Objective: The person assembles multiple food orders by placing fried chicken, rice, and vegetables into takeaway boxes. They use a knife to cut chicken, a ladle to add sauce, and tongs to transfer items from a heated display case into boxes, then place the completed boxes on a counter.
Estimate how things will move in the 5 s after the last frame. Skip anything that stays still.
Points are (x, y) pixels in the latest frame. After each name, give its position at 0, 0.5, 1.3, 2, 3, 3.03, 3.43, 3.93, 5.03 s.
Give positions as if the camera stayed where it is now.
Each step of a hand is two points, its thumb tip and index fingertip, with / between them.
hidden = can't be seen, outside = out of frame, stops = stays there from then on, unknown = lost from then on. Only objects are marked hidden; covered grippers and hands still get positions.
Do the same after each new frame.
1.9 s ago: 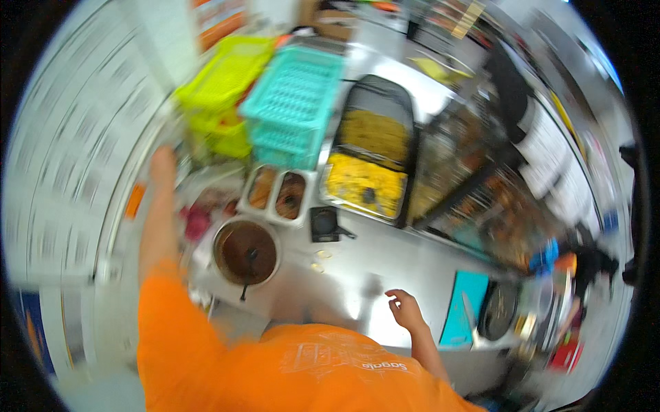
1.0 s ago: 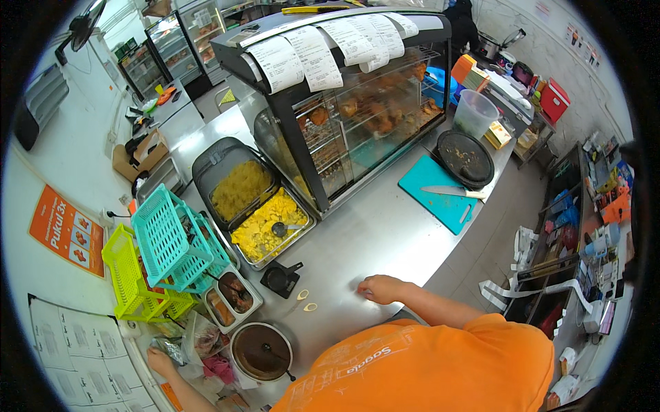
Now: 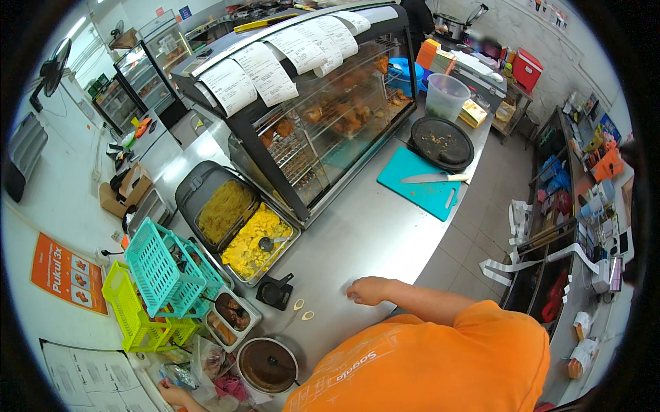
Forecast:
left hand: (165, 379)/(164, 380) (157, 377)/(157, 379) (169, 380)/(161, 377) (159, 374)/(160, 376) (143, 373)/(143, 377) (144, 372)/(145, 376) (159, 372)/(159, 375) (174, 376)/(167, 371) (164, 363)/(157, 364)
right hand: (357, 302)/(350, 297) (358, 303)/(351, 297) (356, 301)/(350, 296) (358, 299)/(351, 295) (330, 296)/(322, 295) (320, 301)/(312, 300) (186, 372)/(175, 369) (171, 378)/(168, 378) (138, 358)/(138, 359)

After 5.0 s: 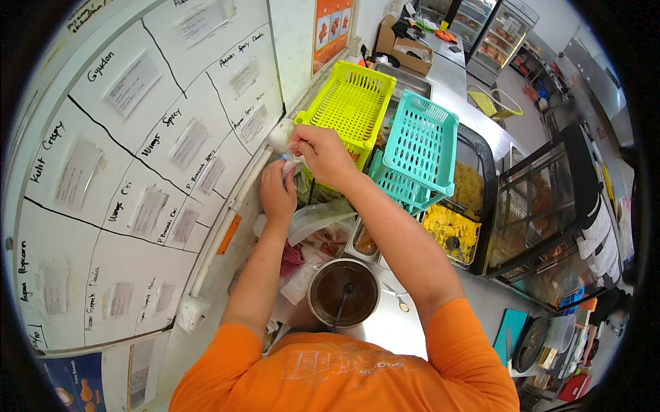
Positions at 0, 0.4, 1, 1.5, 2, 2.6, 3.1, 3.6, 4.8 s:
clear disposable plastic glove: (294, 163) (301, 137) (401, 191) (402, 259) (439, 325) (483, 400) (511, 405) (549, 390) hidden
left hand: (289, 172)/(283, 162) (281, 178)/(276, 172) (287, 179)/(283, 176) (373, 233)/(381, 231) (416, 326)/(416, 322) (481, 405)/(480, 402) (509, 399)/(513, 400) (535, 403)/(539, 402) (549, 376)/(545, 377)
right hand: (299, 144)/(297, 144) (330, 87)/(325, 92) (452, 126)/(446, 131) (445, 204)/(440, 197) (446, 332)/(445, 331) (476, 408)/(474, 411) (509, 411)/(511, 410) (551, 398)/(551, 381) (562, 380)/(559, 385)

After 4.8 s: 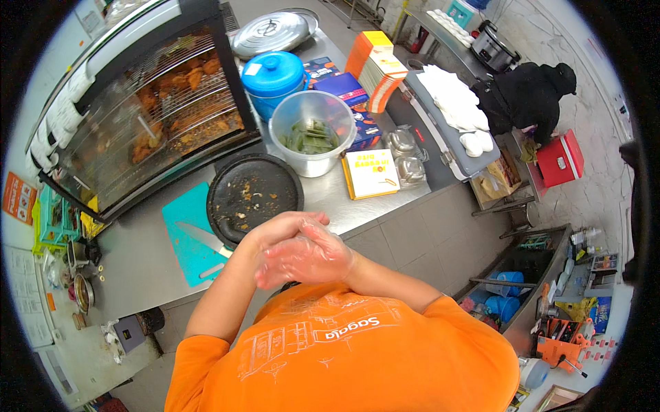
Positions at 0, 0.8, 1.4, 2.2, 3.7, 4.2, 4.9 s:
blue and orange takeaway box: (363, 130) (352, 131) (381, 96) (306, 199) (290, 176) (191, 221) (179, 236)
white wrapped rice portion: (471, 145) (471, 145) (471, 145) hidden (303, 195) (197, 240) (178, 256)
clear plastic tub of green leaves: (311, 132) (311, 132) (311, 132) (311, 132) (311, 132) (323, 130) (281, 140)
left hand: (321, 222)/(329, 226) (348, 176)/(346, 181) (364, 182)/(359, 176) (314, 235)/(242, 192) (283, 212)/(269, 204) (183, 250)/(174, 243) (174, 261)/(165, 256)
right hand: (315, 216)/(264, 246) (365, 149)/(350, 132) (392, 108)/(388, 100) (345, 178)/(343, 152) (311, 190)/(312, 175) (318, 113)/(318, 113) (142, 167)/(144, 160)

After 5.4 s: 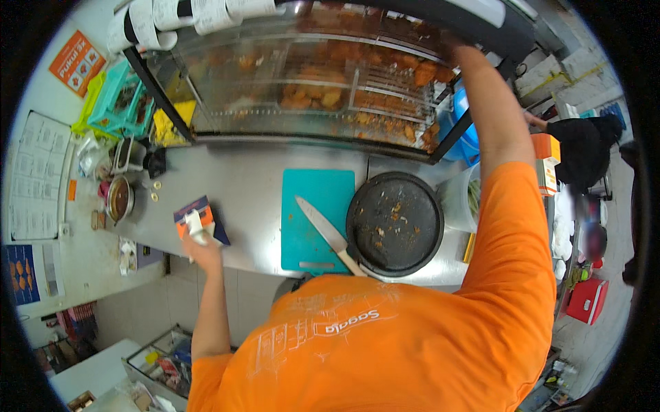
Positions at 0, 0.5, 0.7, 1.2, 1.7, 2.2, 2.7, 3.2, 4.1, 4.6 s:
blue and orange takeaway box: (199, 226) (191, 229) (191, 229) (191, 229) (191, 229) (191, 229) (191, 229) (191, 229) (191, 226) (212, 228)
white-handled kitchen knife: (330, 236) (330, 236) (330, 236) (330, 236) (326, 213) (302, 226) (297, 218) (297, 200) (288, 174) (281, 176)
fried chicken fillet: hidden hidden hidden (290, 203) (275, 213) (264, 210) (264, 210) (264, 210) (264, 210) (277, 204)
white wrapped rice portion: (233, 238) (192, 242) (192, 242) (192, 242) (192, 242) (192, 242) (192, 242) (192, 242) (204, 243) (210, 243)
left hand: (207, 237)/(190, 228) (296, 253)/(287, 210) (281, 248)/(273, 205) (271, 244)/(260, 199) (279, 230)/(276, 204) (277, 244)/(270, 198) (277, 241)/(271, 193) (282, 229)/(272, 181) (198, 215)/(183, 200) (216, 239)/(202, 223)
right hand: (441, 31)/(446, 27) (452, 30)/(459, 28) (456, 30)/(465, 27) (308, 205)/(306, 196) (325, 245)/(323, 224) (292, 241)/(296, 235) (297, 235)/(298, 227) (302, 218)/(303, 211) (290, 197)/(289, 174) (281, 208)/(280, 199)

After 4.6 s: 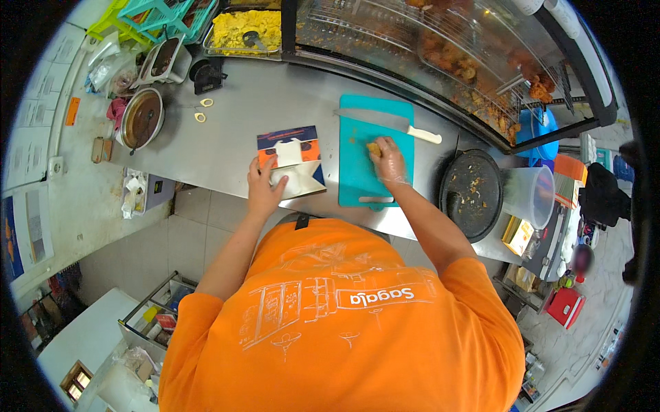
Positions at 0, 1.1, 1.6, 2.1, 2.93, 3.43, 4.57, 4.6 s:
blue and orange takeaway box: (292, 165) (257, 148) (235, 129) stops
fried chicken fillet: (375, 150) (246, 150) stops
white wrapped rice portion: (290, 183) (260, 167) (226, 147) stops
black serving spoon: (253, 40) (253, 40) (272, 24) (236, 27) (208, 137) (270, 41) (262, 39) (262, 39)
left hand: (285, 179)/(271, 156) (249, 181)/(252, 175) (216, 166)/(225, 157) (216, 168)/(223, 163) (210, 156)/(207, 144) (184, 134)/(188, 123) (125, 125)/(127, 127) (132, 132)/(133, 132)
right hand: (369, 155)/(371, 145) (263, 84)/(267, 78) (275, 33)/(275, 17) (233, 37)/(238, 24) (214, 157)/(203, 129) (268, 56)/(273, 37) (164, 145)/(170, 128) (159, 153)/(165, 136)

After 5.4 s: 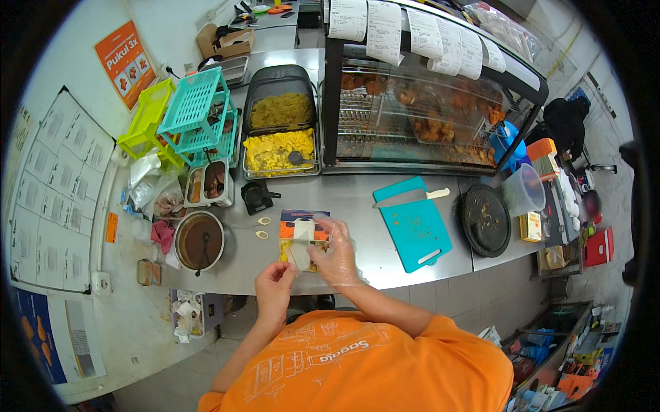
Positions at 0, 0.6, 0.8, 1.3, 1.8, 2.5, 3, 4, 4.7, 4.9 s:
long black sauce ladle: (203, 253) (203, 253) (203, 253) (203, 253) (203, 253) (203, 253) (208, 224) (214, 232) (158, 221) (152, 229)
small clear plastic pouch: (294, 263) (309, 281) (306, 288) (287, 281) (285, 280) (211, 295) (170, 292) (156, 254) (161, 235) (160, 237)
left hand: (293, 266)/(294, 266) (309, 288)/(308, 289) (308, 297)/(303, 298) (292, 291)/(284, 292) (285, 283)/(283, 287) (226, 298)/(213, 286) (181, 288)/(170, 285) (168, 260)/(160, 243) (169, 244)/(168, 223) (166, 241)/(168, 225)
right hand: (309, 240)/(315, 231) (314, 285)/(315, 289) (307, 294)/(311, 294) (288, 281)/(295, 285) (293, 285)/(286, 280) (228, 288)/(213, 287) (209, 228)/(210, 224) (228, 221)/(224, 226) (165, 211)/(168, 211) (158, 223)/(161, 221)

